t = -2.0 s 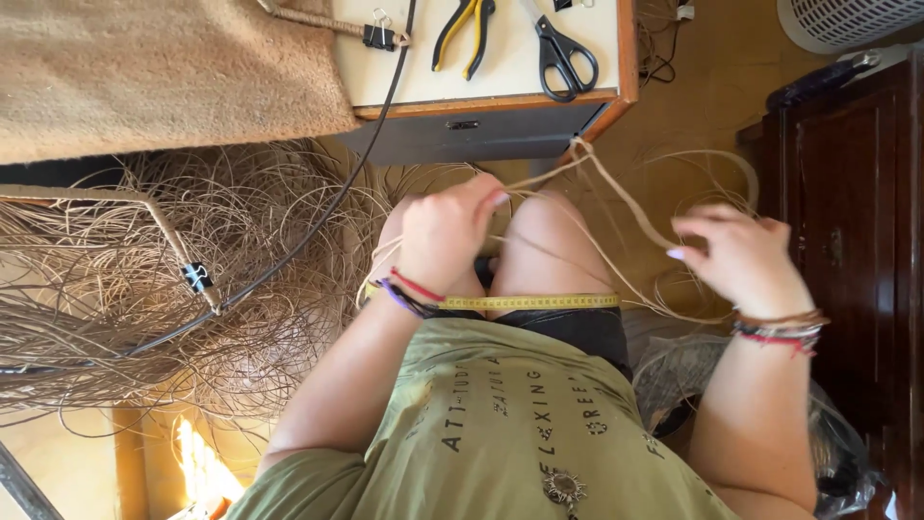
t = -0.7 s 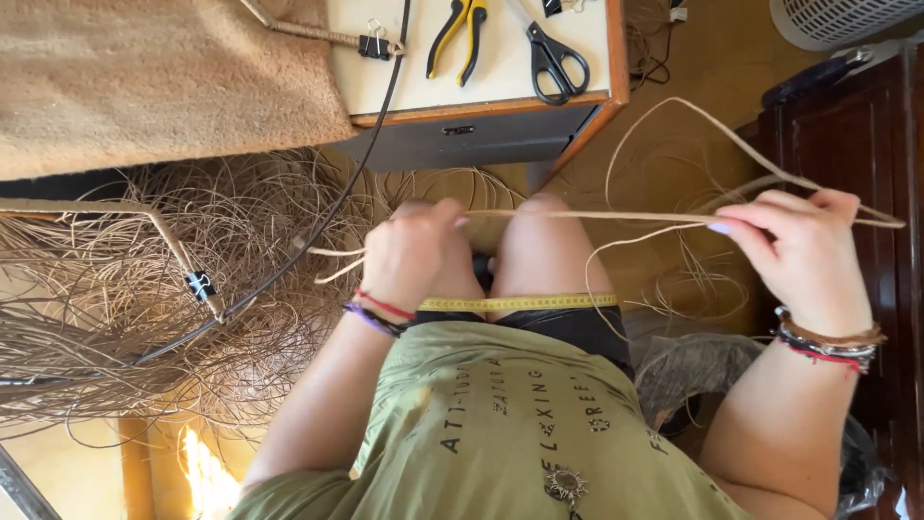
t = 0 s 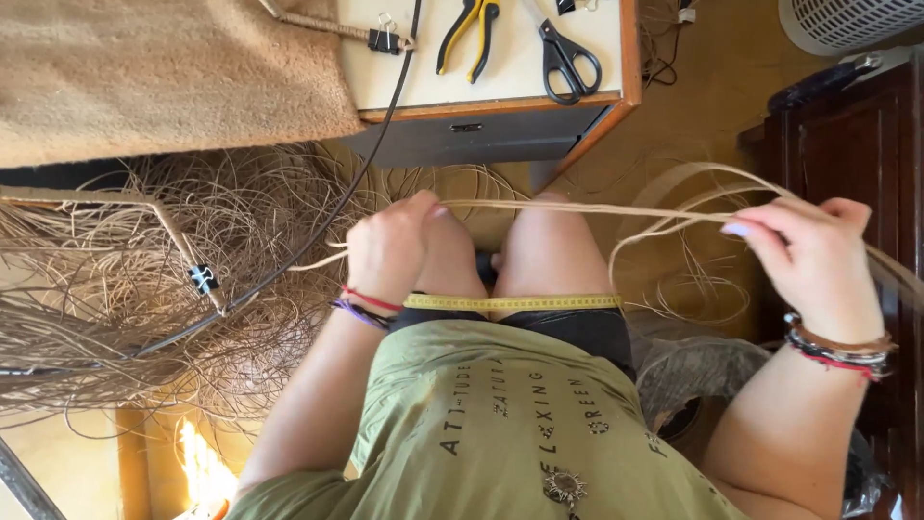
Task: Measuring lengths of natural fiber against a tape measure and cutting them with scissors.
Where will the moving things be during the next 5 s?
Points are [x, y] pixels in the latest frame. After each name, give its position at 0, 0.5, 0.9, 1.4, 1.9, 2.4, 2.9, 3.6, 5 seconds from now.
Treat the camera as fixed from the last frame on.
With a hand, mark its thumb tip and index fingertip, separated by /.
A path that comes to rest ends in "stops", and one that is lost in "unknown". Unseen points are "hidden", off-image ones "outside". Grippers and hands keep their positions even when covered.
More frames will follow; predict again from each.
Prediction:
bunch of long tan fiber strands: [592, 208] [591, 228] [576, 231] [588, 207] [575, 190] [572, 197] [593, 237] [586, 219] [570, 238]
left hand: [436, 209]/[429, 208] [523, 244]/[539, 223] [541, 256]/[540, 202] [518, 213]/[516, 213] [522, 197]/[517, 196] [522, 204]/[518, 203] [532, 243]/[539, 241] [504, 227]/[499, 224] [490, 237]/[462, 183]
right hand: [732, 225]/[740, 220] [636, 237]/[633, 231] [608, 243]/[602, 235] [666, 227]/[651, 211] [646, 265]/[632, 240] [648, 213]/[637, 187] [645, 224]/[637, 220] [660, 221]/[656, 213] [628, 247]/[624, 243]

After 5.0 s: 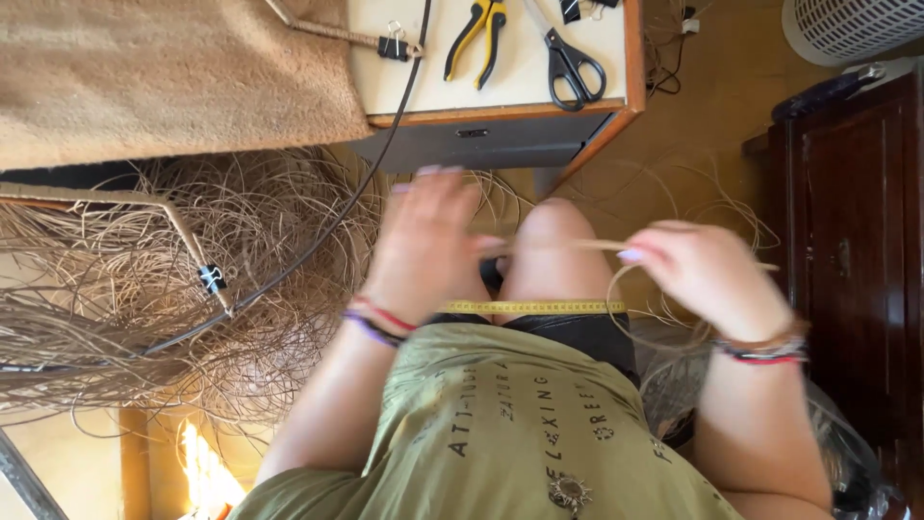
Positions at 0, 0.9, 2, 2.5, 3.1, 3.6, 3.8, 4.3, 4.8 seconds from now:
bunch of long tan fiber strands: [577, 244] [578, 232] [572, 232] [557, 254] [553, 233] [549, 193] [575, 249] [562, 234] [557, 229]
left hand: [499, 242]/[472, 188] [532, 236]/[530, 239] [500, 283]/[495, 243] [579, 291]/[558, 182] [501, 253]/[486, 166] [435, 219]/[430, 194] [577, 266]/[585, 193] [540, 261]/[554, 186] [464, 276]/[482, 237]
right hand: [636, 254]/[631, 250] [649, 251]/[633, 233] [648, 254]/[640, 253] [588, 264]/[594, 263] [626, 245]/[618, 240] [672, 222]/[667, 210] [586, 240]/[581, 241] [600, 243]/[596, 235] [640, 234]/[634, 225]

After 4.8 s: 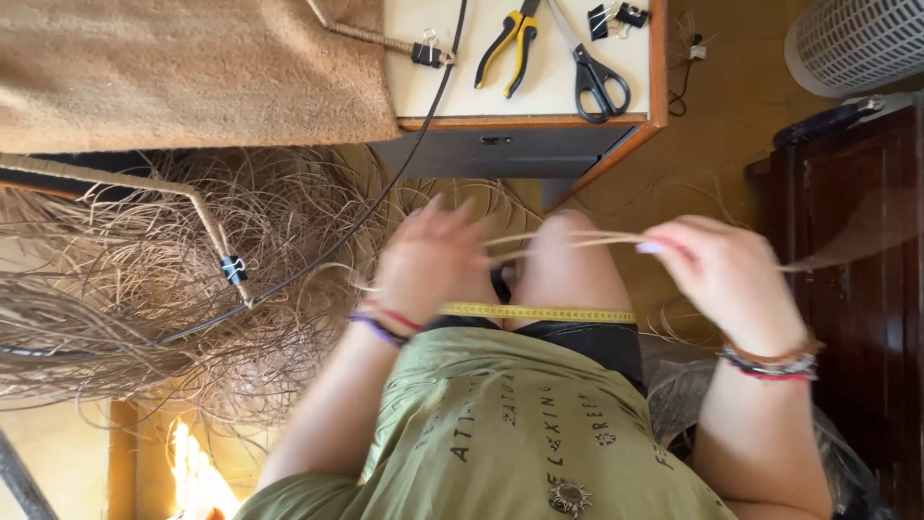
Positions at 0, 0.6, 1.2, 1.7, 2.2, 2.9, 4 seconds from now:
black-handled scissors: [592, 68] [592, 68] [592, 68] [597, 70] [632, 249] [591, 263] [583, 67]
bunch of long tan fiber strands: [570, 240] [560, 231] [555, 244] [532, 212] [530, 208] [569, 243] [552, 210]
left hand: [475, 282]/[493, 244] [445, 237]/[440, 230] [558, 248]/[550, 221] [517, 225]/[516, 244] [518, 222]/[525, 237] [571, 252]/[572, 286] [550, 217]/[561, 237]
right hand: [653, 248]/[647, 239] [681, 254]/[671, 248] [572, 230]/[592, 237] [617, 114]/[616, 66] [642, 286]/[629, 255] [582, 311]/[586, 306] [591, 125]/[600, 86]

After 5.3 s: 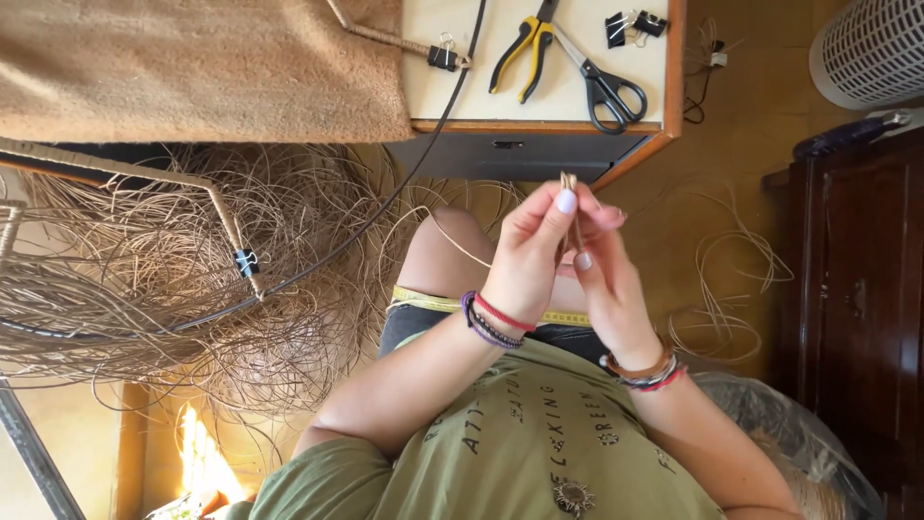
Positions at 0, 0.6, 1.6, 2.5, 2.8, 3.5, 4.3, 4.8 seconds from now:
bunch of long tan fiber strands: [570, 209] [527, 220] [582, 210] [538, 243] [627, 221] [627, 217] [630, 221] [629, 192]
left hand: [563, 193]/[595, 203] [371, 134]/[392, 136] [482, 192]/[498, 157] [643, 303]/[676, 227] [488, 185]/[480, 176] [476, 190]/[474, 178] [494, 191]/[500, 177] [466, 153]/[465, 144]
right hand: [577, 252]/[571, 217] [659, 284]/[651, 294] [731, 274]/[718, 278] [675, 292]/[666, 289] [807, 306]/[790, 315] [789, 297]/[774, 300] [768, 295]/[754, 301] [802, 286]/[789, 289]

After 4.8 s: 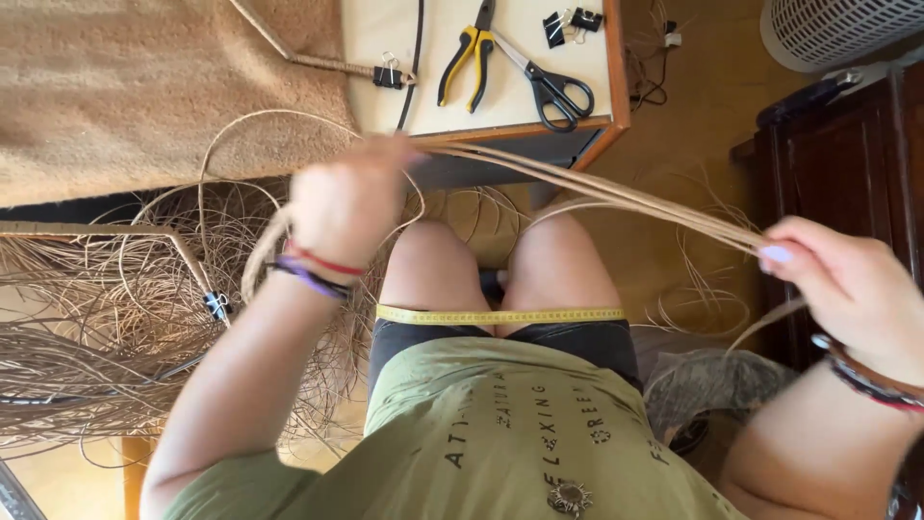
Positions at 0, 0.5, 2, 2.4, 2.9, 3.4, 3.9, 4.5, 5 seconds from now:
bunch of long tan fiber strands: [585, 183] [602, 223] [556, 165] [467, 215] [560, 174] [561, 178] [606, 178] [606, 204] [454, 236]
left hand: [419, 167]/[417, 158] [519, 218]/[533, 214] [392, 158]/[397, 148] [585, 242]/[598, 174] [452, 162]/[468, 106] [360, 134]/[352, 148] [498, 173]/[511, 163] [540, 204]/[550, 193] [592, 237]/[604, 182]
right hand: [769, 251]/[757, 256] [690, 255]/[688, 256] [733, 217]/[728, 232] [634, 232]/[629, 223] [680, 227]/[680, 222] [773, 244]/[764, 249] [750, 232]/[746, 237] [672, 226]/[671, 229] [628, 234]/[631, 226]

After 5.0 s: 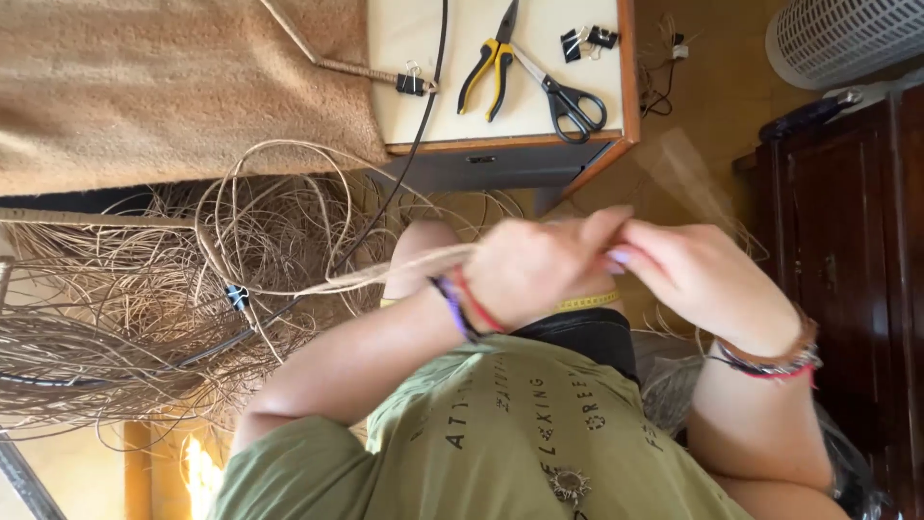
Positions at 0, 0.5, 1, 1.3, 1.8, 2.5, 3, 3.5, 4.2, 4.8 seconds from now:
black-handled scissors: [559, 95] [559, 95] [559, 95] [559, 95] [627, 130] [617, 255] [610, 155] [574, 101] stops
bunch of long tan fiber strands: [462, 256] [559, 199] [558, 218] [514, 201] [496, 213] [525, 240] [507, 224] [527, 243] [592, 184] [570, 288]
left hand: [596, 262]/[610, 210] [517, 219]/[519, 154] [530, 229]/[516, 222] [501, 216]/[489, 210] [484, 220]/[482, 205] [523, 237]/[510, 235] [504, 227]/[489, 226] [516, 242]/[506, 236] [515, 264]/[511, 267] [556, 263]/[541, 266]
right hand: [632, 259]/[635, 250] [642, 246]/[649, 245] [645, 218]/[645, 222] [600, 125]/[597, 95] [631, 162]/[639, 128] [611, 290]/[592, 272] [616, 194]/[633, 152] [556, 191]/[548, 157] [654, 226]/[628, 223] [602, 287]/[574, 326]

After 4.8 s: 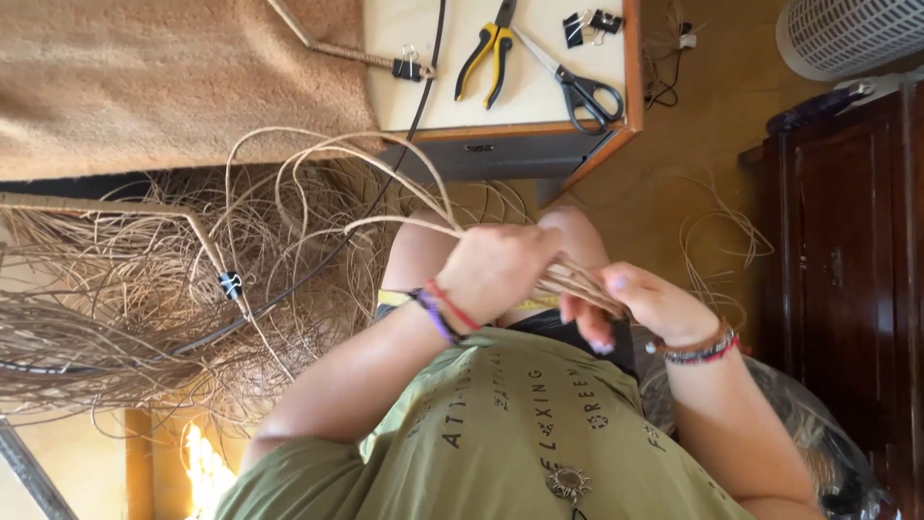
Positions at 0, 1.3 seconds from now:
bunch of long tan fiber strands: [570, 279] [570, 151]
left hand: [557, 253]/[541, 256] [502, 248]/[491, 234]
right hand: [603, 279]/[573, 318] [698, 225]/[682, 257]

